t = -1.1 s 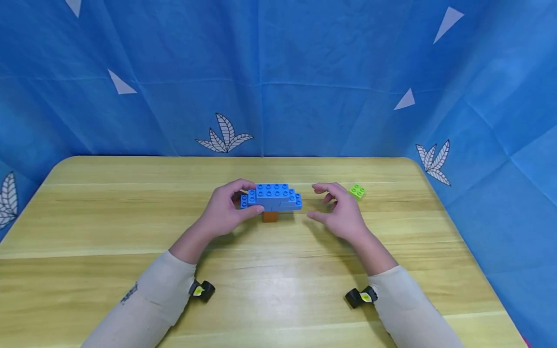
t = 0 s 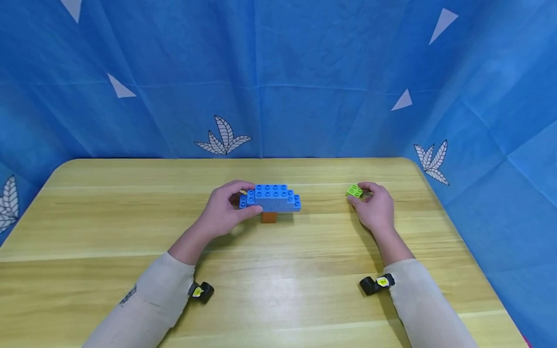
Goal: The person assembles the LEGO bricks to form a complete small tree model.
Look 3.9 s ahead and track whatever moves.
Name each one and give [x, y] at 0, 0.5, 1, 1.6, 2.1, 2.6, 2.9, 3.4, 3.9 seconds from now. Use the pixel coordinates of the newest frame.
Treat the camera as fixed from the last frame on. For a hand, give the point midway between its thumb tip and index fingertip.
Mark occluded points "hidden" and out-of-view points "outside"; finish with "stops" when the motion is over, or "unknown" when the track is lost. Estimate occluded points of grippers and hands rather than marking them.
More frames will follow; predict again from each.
lime green square brick: [355, 191] [338, 183] [314, 176] [277, 183] [271, 187] [272, 187] [273, 187] [272, 186] [271, 171]
left hand: [262, 197] [262, 197] [261, 198] [262, 198] [261, 197] [262, 198] [261, 197] [250, 202] [249, 196]
right hand: [354, 190] [338, 183] [315, 177] [278, 182] [271, 186] [272, 189] [289, 195] [298, 201] [296, 192]

